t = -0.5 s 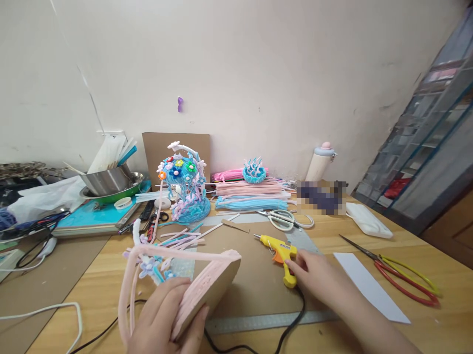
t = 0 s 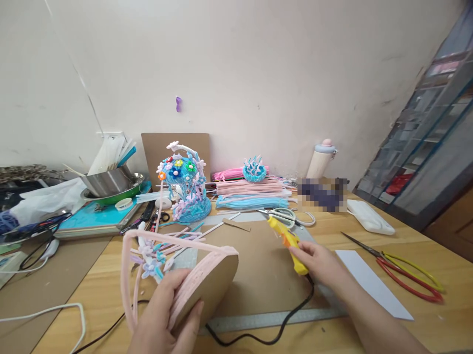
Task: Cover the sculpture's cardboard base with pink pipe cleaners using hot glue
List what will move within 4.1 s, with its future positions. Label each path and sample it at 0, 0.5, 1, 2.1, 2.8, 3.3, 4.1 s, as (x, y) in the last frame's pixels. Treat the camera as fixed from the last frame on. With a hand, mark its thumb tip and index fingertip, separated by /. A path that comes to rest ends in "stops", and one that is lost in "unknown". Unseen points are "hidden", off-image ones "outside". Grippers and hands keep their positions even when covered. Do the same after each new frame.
yellow hot glue gun: (289, 242) (289, 257) (273, 270) (265, 269) (261, 273) (257, 276) (249, 287)
left hand: (193, 297)/(193, 271) (199, 262)/(196, 267) (192, 261)/(193, 268) (185, 264)/(192, 261) (188, 260)/(194, 257) (188, 255)/(196, 251) (196, 251)/(203, 247)
right hand: (284, 248)/(297, 258) (283, 275)/(271, 272) (265, 274)/(254, 284) (259, 277)/(258, 294) (254, 281)/(251, 296) (251, 286)/(245, 299) (246, 297)/(240, 310)

